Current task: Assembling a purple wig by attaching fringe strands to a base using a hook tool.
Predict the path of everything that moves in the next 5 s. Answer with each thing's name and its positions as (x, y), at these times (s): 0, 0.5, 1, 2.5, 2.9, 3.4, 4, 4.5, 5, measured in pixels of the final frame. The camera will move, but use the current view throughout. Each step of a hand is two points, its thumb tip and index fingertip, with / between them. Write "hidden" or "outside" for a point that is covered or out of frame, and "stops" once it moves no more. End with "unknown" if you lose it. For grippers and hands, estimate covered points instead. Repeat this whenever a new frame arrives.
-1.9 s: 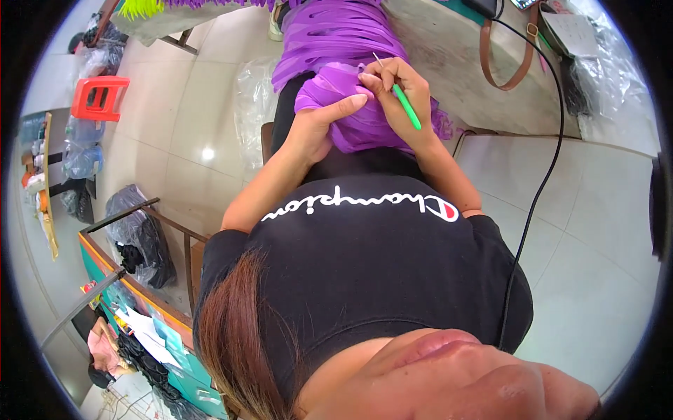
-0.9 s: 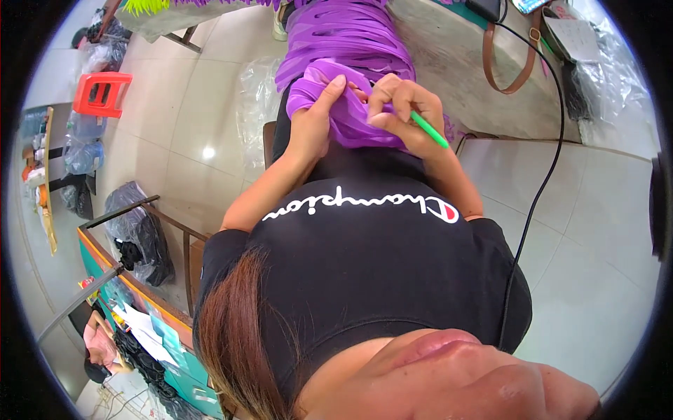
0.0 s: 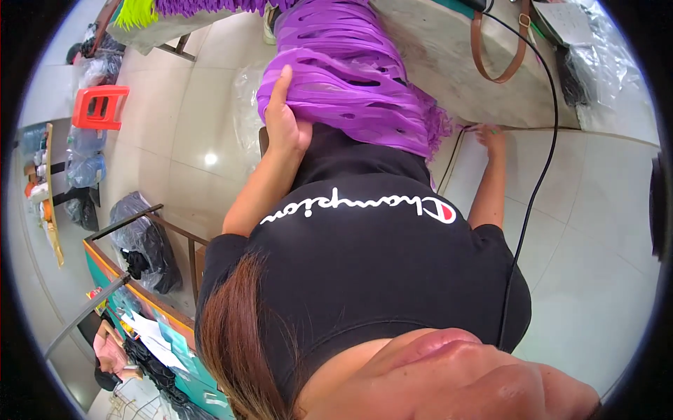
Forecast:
green-handled hook tool: (424, 110) (427, 104) (445, 63) (412, 72) (382, 104) (406, 95) (416, 94) (403, 108) (430, 79)
left hand: (290, 68)/(302, 59) (331, 89)/(339, 73) (336, 85)/(338, 72) (344, 86)/(342, 72) (342, 89)/(346, 75) (349, 89)/(349, 76) (347, 87)/(353, 82) (342, 86)/(348, 85) (345, 84)/(344, 76)
right hand: (496, 126)/(494, 127) (402, 73)/(401, 77) (419, 34)/(411, 36) (383, 70)/(381, 67) (358, 89)/(364, 73) (380, 78)/(382, 78) (387, 86)/(378, 84) (372, 96)/(372, 93) (393, 72)/(398, 75)

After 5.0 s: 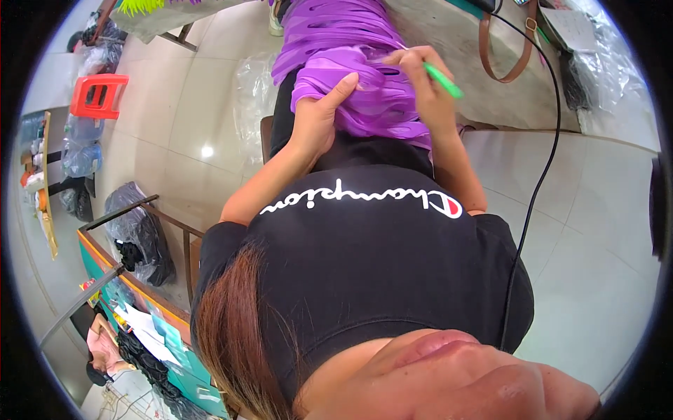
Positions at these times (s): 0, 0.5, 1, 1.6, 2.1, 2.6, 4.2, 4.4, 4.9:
green-handled hook tool: (435, 73) (417, 81) (424, 103) (447, 96) (426, 80) (422, 90) (476, 92) (438, 85) (422, 80)
left hand: (352, 75)/(351, 68) (362, 83)/(364, 77) (353, 74)/(366, 65) (366, 90)/(353, 52) (360, 84)/(338, 46) (360, 86)/(335, 46) (359, 89)/(329, 46) (368, 94)/(338, 45) (363, 93)/(325, 45)
right hand: (400, 65)/(405, 68) (387, 58)/(415, 73) (382, 81)/(408, 91) (412, 70)/(423, 78) (389, 78)/(388, 76) (384, 81)/(385, 79) (464, 77)/(455, 82) (415, 83)/(408, 79) (394, 77)/(386, 76)

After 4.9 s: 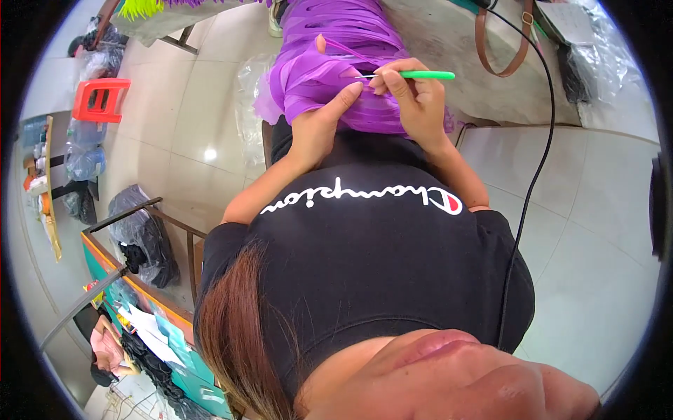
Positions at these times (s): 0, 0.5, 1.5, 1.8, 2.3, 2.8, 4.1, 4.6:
purple slitted fringe fabric: (334, 67) (346, 69) (341, 71) (343, 71) (342, 70) (339, 69) (348, 68) (360, 67)
green-handled hook tool: (416, 75) (437, 53) (422, 77) (422, 105) (419, 87) (412, 77) (435, 92) (442, 90)
left hand: (359, 89)/(320, 43) (362, 81)/(360, 66) (362, 84)/(354, 56) (360, 86)/(350, 56) (360, 93)/(351, 62) (369, 95)/(357, 58) (354, 75)/(370, 68) (350, 74)/(362, 68)
right hand: (388, 72)/(381, 72) (414, 51)/(402, 55) (400, 64)/(394, 64) (426, 93)/(390, 106) (400, 65)/(399, 99) (374, 76)/(400, 81) (403, 69)/(426, 83) (411, 68)/(430, 86)

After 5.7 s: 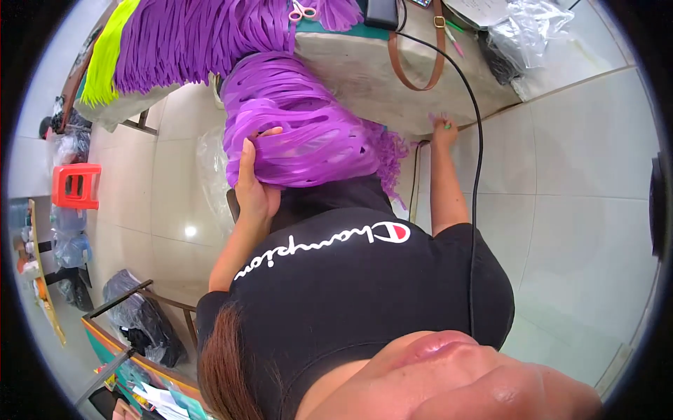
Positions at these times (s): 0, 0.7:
purple slitted fringe fabric: (300, 131) (281, 127)
green-handled hook tool: (448, 125) (350, 116)
left hand: (245, 141)/(269, 127) (283, 143)/(283, 130)
right hand: (433, 115)/(435, 120) (320, 125)/(321, 121)

